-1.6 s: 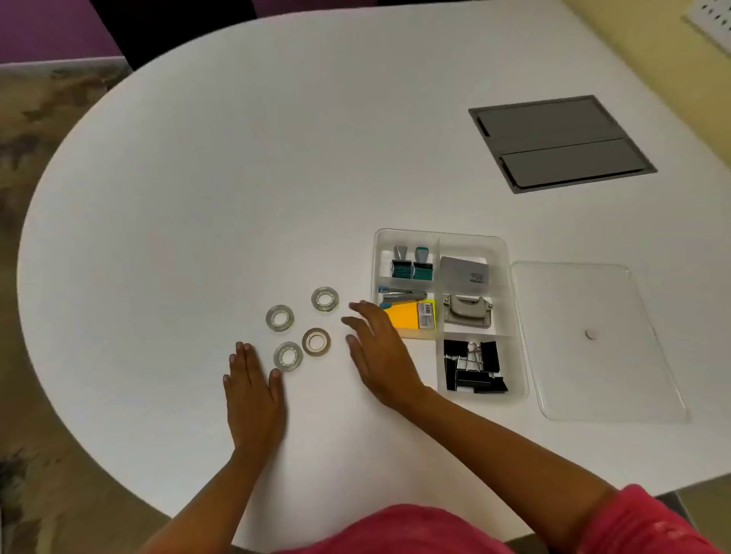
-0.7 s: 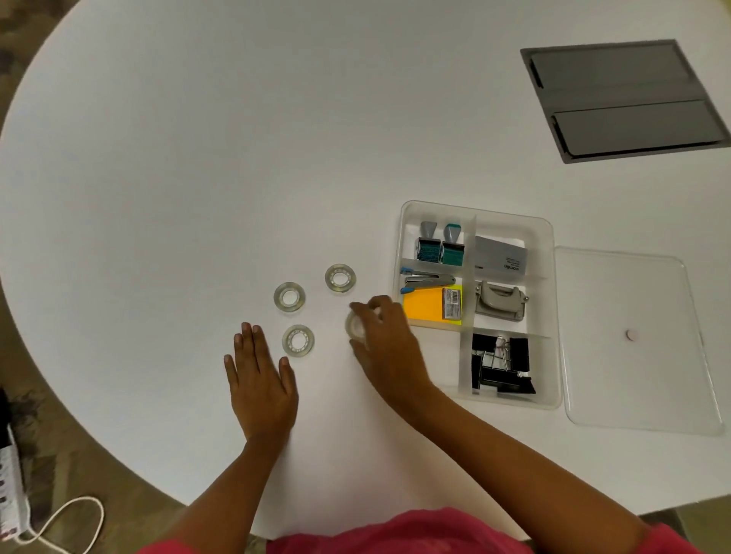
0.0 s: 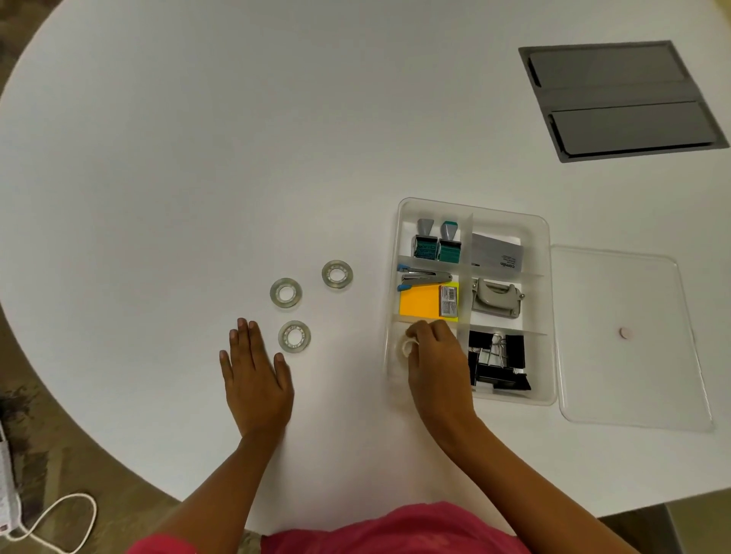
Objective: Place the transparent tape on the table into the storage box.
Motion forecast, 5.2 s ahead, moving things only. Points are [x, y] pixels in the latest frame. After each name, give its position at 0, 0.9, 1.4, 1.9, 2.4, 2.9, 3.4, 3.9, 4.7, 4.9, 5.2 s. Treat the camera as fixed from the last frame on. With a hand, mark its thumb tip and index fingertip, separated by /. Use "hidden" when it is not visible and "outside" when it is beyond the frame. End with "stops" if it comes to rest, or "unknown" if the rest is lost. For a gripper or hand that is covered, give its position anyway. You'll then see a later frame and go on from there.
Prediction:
transparent tape roll: [295, 336] [298, 333] [443, 344] hidden hidden hidden hidden hidden [436, 352] [436, 352] hidden
transparent tape roll: [337, 274] [337, 274] [337, 274] [337, 274] [348, 279] [362, 284] [422, 338] [421, 337] [418, 336] [418, 336] hidden
transparent tape roll: [286, 292] [286, 292] [286, 292] [286, 292] [286, 292] [286, 292] [286, 292] [286, 292] [282, 297] [297, 303] [390, 331]
right hand: [414, 359]/[410, 339] [304, 354]/[285, 331] [438, 361]/[437, 332] [413, 338]/[401, 309] [342, 289]/[324, 252] [356, 303]/[361, 266] [414, 337]/[425, 323] [398, 327]/[400, 310] [288, 328]/[266, 294] [304, 329]/[283, 297] [377, 348]/[391, 311]

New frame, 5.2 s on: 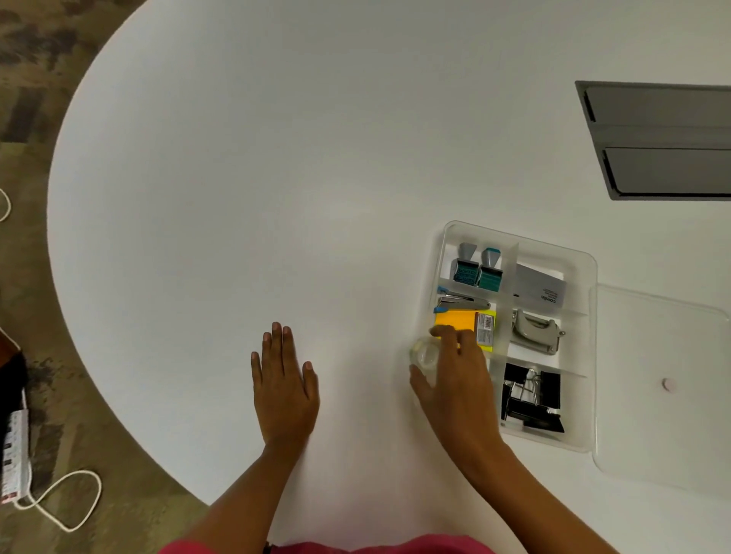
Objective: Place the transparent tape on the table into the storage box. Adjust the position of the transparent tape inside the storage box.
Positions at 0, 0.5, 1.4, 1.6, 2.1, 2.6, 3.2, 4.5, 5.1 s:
transparent tape roll: hidden hidden [459, 366] [457, 366] [458, 366] [457, 365] [480, 389] [475, 393] [470, 387]
transparent tape roll: [426, 354] [436, 379] [446, 384] [444, 382] [441, 381] stops
left hand: [302, 365]/[281, 332] [301, 365]/[283, 331] [446, 393]/[453, 373] [445, 398]/[448, 374] [439, 391]/[439, 361] [424, 384]/[424, 369] stops
right hand: [412, 370]/[430, 334] [422, 393]/[436, 361] [484, 408]/[491, 398] [486, 417]/[486, 411] [484, 421]/[488, 405] [470, 387]/[471, 369] [488, 423]/[497, 413] [481, 386]/[480, 359] [469, 376]/[467, 360]

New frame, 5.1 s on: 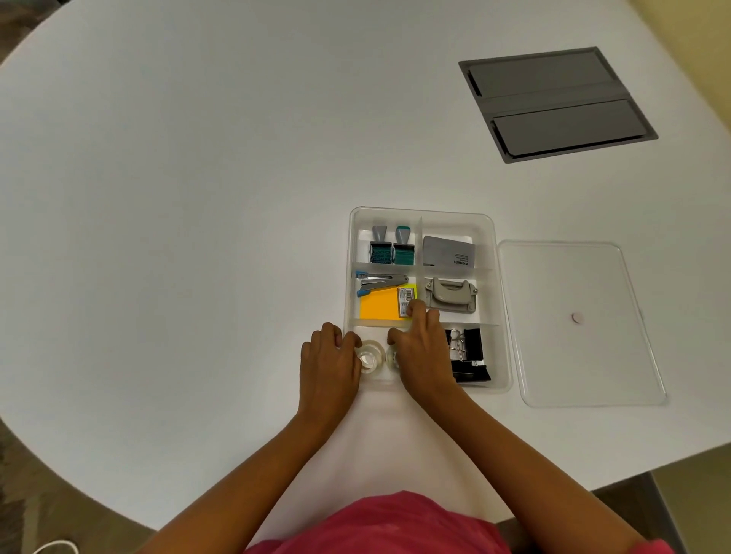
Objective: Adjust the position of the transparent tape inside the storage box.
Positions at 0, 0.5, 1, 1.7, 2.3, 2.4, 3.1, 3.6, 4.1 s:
left hand: [354, 359]/[350, 351] [354, 357]/[350, 349] [362, 350]/[352, 331] [357, 358]/[351, 332] [359, 352]/[350, 324] [359, 349]/[350, 319] [356, 351]/[351, 330] stops
right hand: [396, 348]/[393, 334] [405, 356]/[402, 345] [380, 362]/[387, 344] [382, 372]/[384, 360] [399, 399]/[390, 383] [398, 399]/[390, 383] [379, 379]/[360, 361] [388, 380]/[365, 362] [394, 355]/[384, 340]

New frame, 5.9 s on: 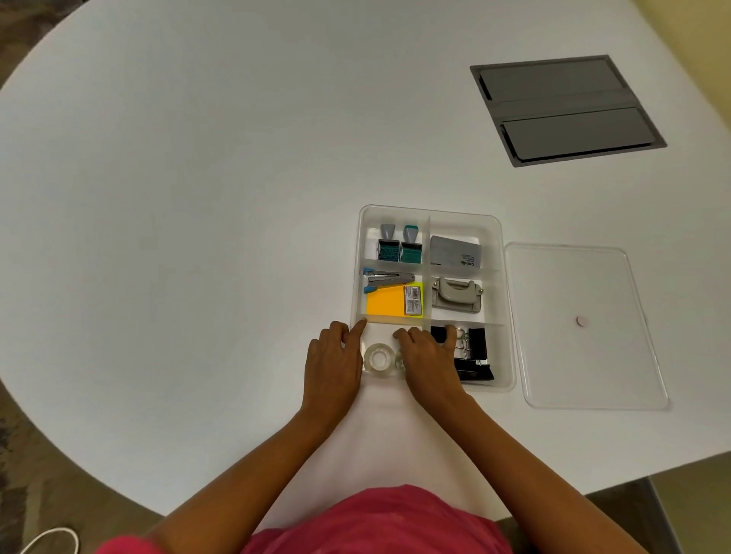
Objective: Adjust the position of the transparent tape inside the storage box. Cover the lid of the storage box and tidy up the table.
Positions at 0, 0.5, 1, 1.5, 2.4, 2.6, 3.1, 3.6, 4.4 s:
clear plastic lid with red dot: [581, 321] [581, 321] [581, 321] [581, 321] [581, 321] [581, 321] [573, 247] [462, 231] [428, 287]
left hand: [359, 352]/[358, 325] [348, 355]/[358, 325] [356, 350]/[357, 325] [350, 352]/[361, 321] [350, 355]/[349, 329] [350, 355]/[349, 329] [360, 363]/[348, 326] [361, 331]/[356, 307] [366, 368]/[350, 344]
right hand: [413, 357]/[400, 334] [410, 355]/[405, 343] [409, 349]/[407, 349] [445, 337]/[436, 324] [526, 390]/[526, 388] [528, 392]/[536, 389] [582, 379]/[587, 390] [572, 349]/[600, 393] [511, 368]/[519, 369]

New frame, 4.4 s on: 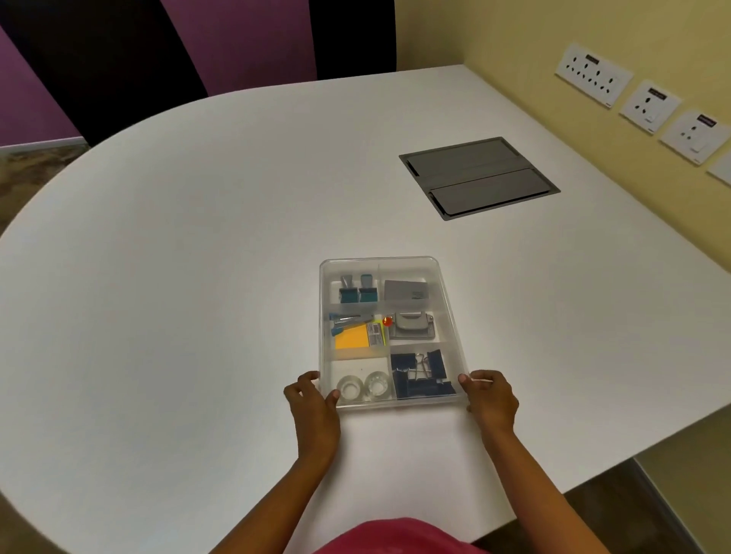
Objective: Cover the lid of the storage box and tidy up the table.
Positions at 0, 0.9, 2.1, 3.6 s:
clear plastic lid with red dot: [388, 323] [387, 325] [388, 342] [386, 337]
left hand: [336, 394]/[320, 375] [326, 398]/[330, 406] [328, 260]/[321, 270] [343, 300]/[322, 277]
right hand: [463, 375]/[472, 377] [457, 386]/[464, 394] [423, 258]/[426, 261] [428, 298]/[450, 281]

